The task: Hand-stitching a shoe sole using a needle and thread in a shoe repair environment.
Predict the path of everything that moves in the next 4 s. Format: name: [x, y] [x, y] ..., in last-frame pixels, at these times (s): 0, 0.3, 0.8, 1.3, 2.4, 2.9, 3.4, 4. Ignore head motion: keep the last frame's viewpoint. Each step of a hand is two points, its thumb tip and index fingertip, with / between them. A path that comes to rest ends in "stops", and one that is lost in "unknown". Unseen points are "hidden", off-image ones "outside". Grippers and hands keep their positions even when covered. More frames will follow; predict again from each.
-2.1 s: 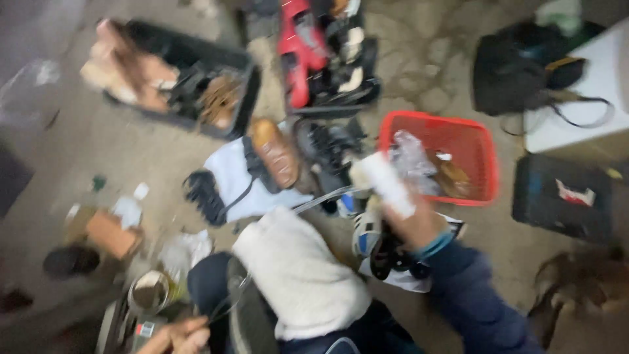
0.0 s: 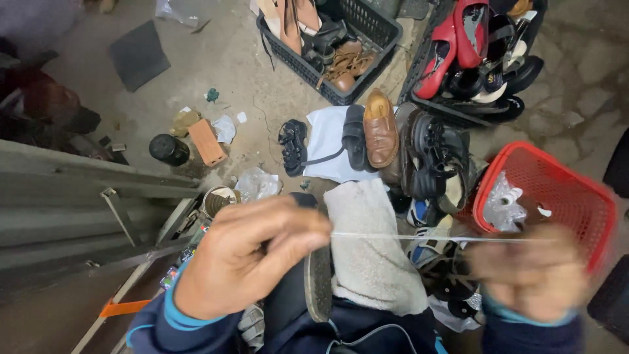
stitching awl needle: hidden [281, 253] [296, 249] [308, 246] [304, 236] [313, 221] [247, 238] [288, 238]
white thread: [398, 237] [438, 232] [331, 255] [330, 245] [335, 230] [340, 221] [289, 229] [327, 225]
left hand: [323, 242]/[333, 228] [281, 254]/[292, 249] [337, 256]/[338, 257] [324, 245]/[320, 244] [299, 246]/[300, 234] [312, 225]/[310, 230] [284, 239]/[261, 247] [287, 246]/[289, 242]
right hand: [500, 252]/[502, 249] [602, 202]/[581, 203] [345, 267]/[334, 229] [364, 246]/[363, 210] [348, 236]/[342, 224] [354, 231]/[342, 210] [336, 232]/[331, 210] [346, 237]/[349, 240]

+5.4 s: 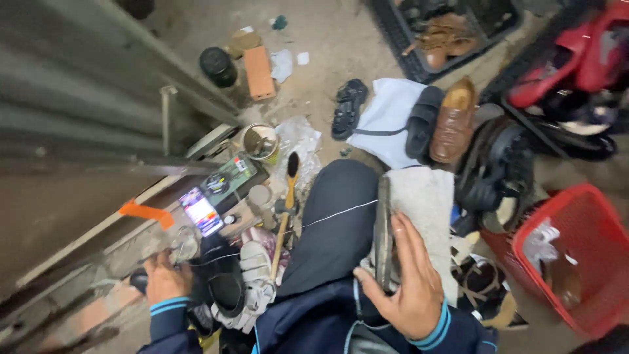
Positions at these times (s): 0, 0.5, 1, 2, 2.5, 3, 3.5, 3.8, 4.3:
dark grey shoe sole: [383, 236] [429, 224] [425, 227] [389, 234] [382, 234] [382, 234] [382, 234] [382, 234] [393, 226]
stitching awl needle: hidden [387, 209] [410, 205] [389, 207] [384, 204] [383, 203] [339, 205] [322, 212] [343, 208]
white thread: [314, 222] [361, 205] [361, 205] [361, 205] [428, 223] [395, 224] [351, 207] [345, 205] [353, 202]
left hand: [184, 262]/[172, 252] [365, 231]/[378, 206] [390, 223]/[404, 205] [368, 215]/[385, 205] [378, 207]/[380, 205] [379, 207]/[377, 205] [360, 224]/[323, 219] [334, 222]/[302, 225] [351, 211]/[354, 208]
right hand: [364, 274]/[399, 220] [453, 247]/[448, 232] [449, 249]/[452, 224] [379, 279]/[404, 229] [452, 214]/[468, 197] [418, 222]/[408, 222] [406, 218]/[409, 188] [410, 226]/[399, 219] [384, 271]/[398, 238]

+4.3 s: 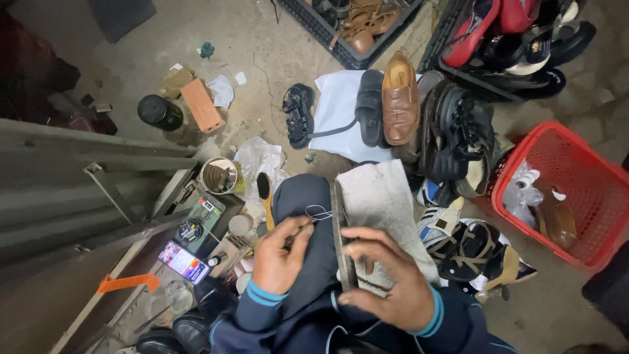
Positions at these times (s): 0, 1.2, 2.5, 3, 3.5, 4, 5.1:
dark grey shoe sole: [343, 241] [341, 242] [341, 242] [354, 234] [379, 223] [377, 223] [344, 243]
stitching awl needle: [300, 230] [236, 267] [285, 255] [288, 223] [359, 212] [361, 211] [335, 221]
white thread: [317, 213] [289, 233] [319, 225] [315, 208] [315, 208] [315, 208] [369, 212]
left hand: [308, 231]/[312, 226] [224, 290]/[224, 283] [289, 259]/[297, 248] [282, 246]/[286, 229] [341, 238]/[353, 218] [343, 235]/[354, 215] [323, 230]/[330, 223]
right hand: [342, 293]/[347, 254] [362, 271]/[373, 236] [394, 221]/[384, 238] [346, 275]/[366, 222] [401, 239]/[396, 215] [401, 241]/[395, 218] [411, 214]/[426, 189]

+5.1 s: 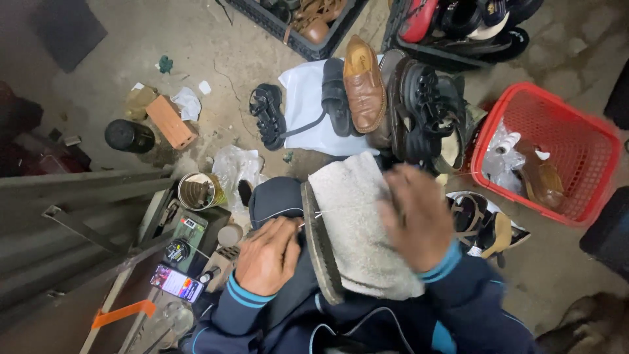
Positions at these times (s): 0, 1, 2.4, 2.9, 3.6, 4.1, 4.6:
stitching awl needle: [303, 224] [249, 249] [274, 249] [294, 225] [295, 229] [295, 232] [308, 242]
white thread: [344, 206] [287, 228] [426, 234] [313, 212] [250, 264] [303, 222] [340, 252]
left hand: [291, 235]/[299, 226] [270, 259]/[244, 261] [271, 248]/[256, 272] [301, 227]/[300, 212] [104, 352]/outside [298, 244]/[289, 217] [303, 250]/[313, 232]
right hand: [377, 205]/[388, 178] [337, 228]/[328, 207] unknown

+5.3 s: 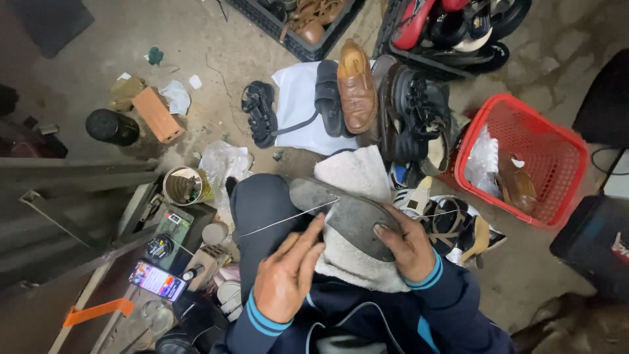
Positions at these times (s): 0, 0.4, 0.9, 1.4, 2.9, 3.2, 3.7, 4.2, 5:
dark grey shoe sole: [346, 215] [348, 213] [343, 214] [318, 224] [314, 232] stops
stitching awl needle: [326, 213] [341, 209] [325, 214] [306, 215] [301, 221] [301, 220] [297, 223] [236, 248] [286, 248]
white thread: [293, 216] [293, 216] [293, 216] [293, 216] [345, 218] [330, 206] [318, 214] [277, 226] [299, 225]
left hand: [317, 246]/[320, 216] [323, 239]/[333, 218] [307, 239]/[319, 221] [286, 230]/[297, 213] [298, 233]/[300, 220] [300, 233]/[300, 221] [299, 233]/[296, 222] [255, 254]/[223, 261] [292, 248]/[295, 254]
right hand: [379, 228]/[376, 204] [380, 227]/[369, 212] [363, 243]/[361, 210] [317, 266]/[328, 224] [376, 215]/[354, 220] [340, 216]/[330, 203] [338, 234]/[328, 220] [329, 222]/[320, 211] [300, 278]/[317, 212]

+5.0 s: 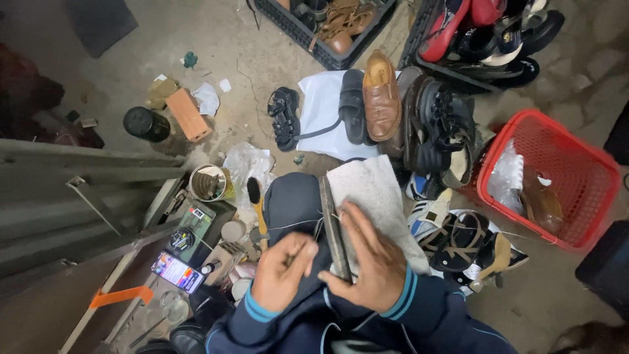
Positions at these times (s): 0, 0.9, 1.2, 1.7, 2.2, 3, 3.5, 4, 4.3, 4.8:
dark grey shoe sole: [334, 232] [335, 237] [335, 237] [335, 237] [335, 237] [366, 218] [367, 217] [348, 226] [343, 227] [341, 236]
stitching awl needle: [307, 247] [302, 253] [169, 305] [240, 274] [321, 239] [362, 211] [361, 210] [333, 224] [331, 218] [323, 226]
white thread: [319, 226] [316, 233] [268, 247] [309, 227] [357, 225] [317, 215] [317, 215] [317, 215] [317, 215] [348, 225]
left hand: [313, 247]/[315, 254] [303, 264]/[305, 268] [168, 312]/[171, 319] [305, 239]/[297, 214] [318, 248]/[329, 228] [343, 239]/[354, 214] [344, 235]/[355, 212] [311, 241]/[327, 222] [310, 231]/[324, 216] [318, 232]/[322, 225]
right hand: [319, 277]/[340, 214] [373, 240]/[374, 217] [363, 229]/[373, 238] [376, 251]/[356, 267] [366, 270]/[369, 239] [388, 228]/[386, 227] [389, 228]/[391, 234] [348, 253]/[361, 229] [332, 268]/[356, 235] [357, 235]/[359, 235]

